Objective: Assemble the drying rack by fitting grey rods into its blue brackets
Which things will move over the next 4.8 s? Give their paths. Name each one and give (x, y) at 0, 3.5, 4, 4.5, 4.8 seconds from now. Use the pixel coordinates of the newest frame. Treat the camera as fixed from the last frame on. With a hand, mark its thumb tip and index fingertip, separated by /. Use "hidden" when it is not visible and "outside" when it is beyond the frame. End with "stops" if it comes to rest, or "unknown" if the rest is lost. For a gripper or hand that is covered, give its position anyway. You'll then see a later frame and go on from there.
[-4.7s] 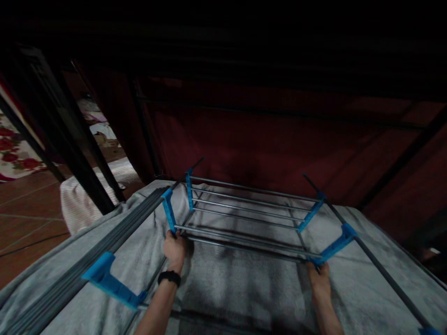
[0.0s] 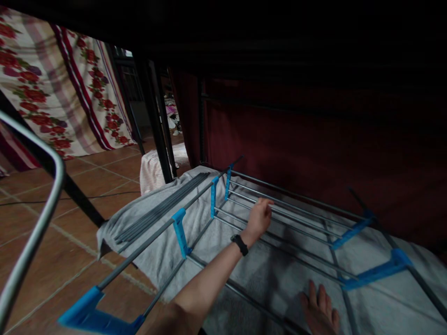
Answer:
grey metal rod: hidden hidden (245, 194) (279, 222) (274, 239)
right hand: (306, 303)/(307, 287) (305, 294)/(311, 282) (305, 293)/(310, 280) unknown

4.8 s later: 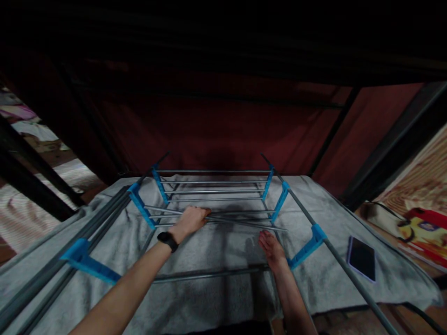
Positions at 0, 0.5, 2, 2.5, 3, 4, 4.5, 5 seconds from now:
grey metal rod: (217, 219) (216, 242) (217, 243) (215, 243) (212, 243) (208, 243) (210, 243) (216, 244)
left hand: (205, 220)/(208, 218) (199, 246)/(200, 247) (201, 246)/(206, 245) (200, 247)/(206, 244) (199, 246)/(206, 243) (198, 245)/(199, 239) (198, 247)/(202, 241) (199, 246)/(203, 242)

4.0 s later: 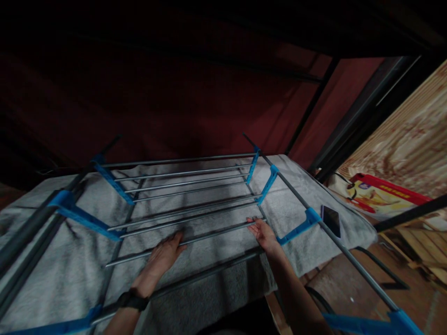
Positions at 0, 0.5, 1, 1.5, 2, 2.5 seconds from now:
grey metal rod: (194, 240) (196, 239) (203, 239) stops

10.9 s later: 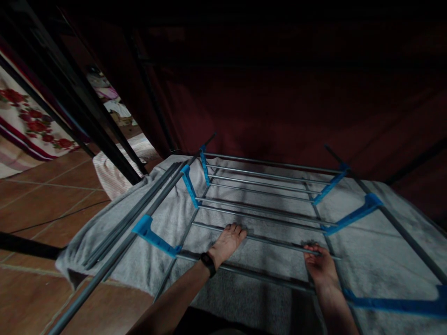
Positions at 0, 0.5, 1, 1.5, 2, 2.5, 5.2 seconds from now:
left hand: (236, 237)/(243, 235) (236, 236)/(243, 235) (236, 236)/(243, 235) (237, 237)/(243, 235) (234, 235)/(243, 232) (223, 233)/(231, 228) (203, 215)/(199, 213)

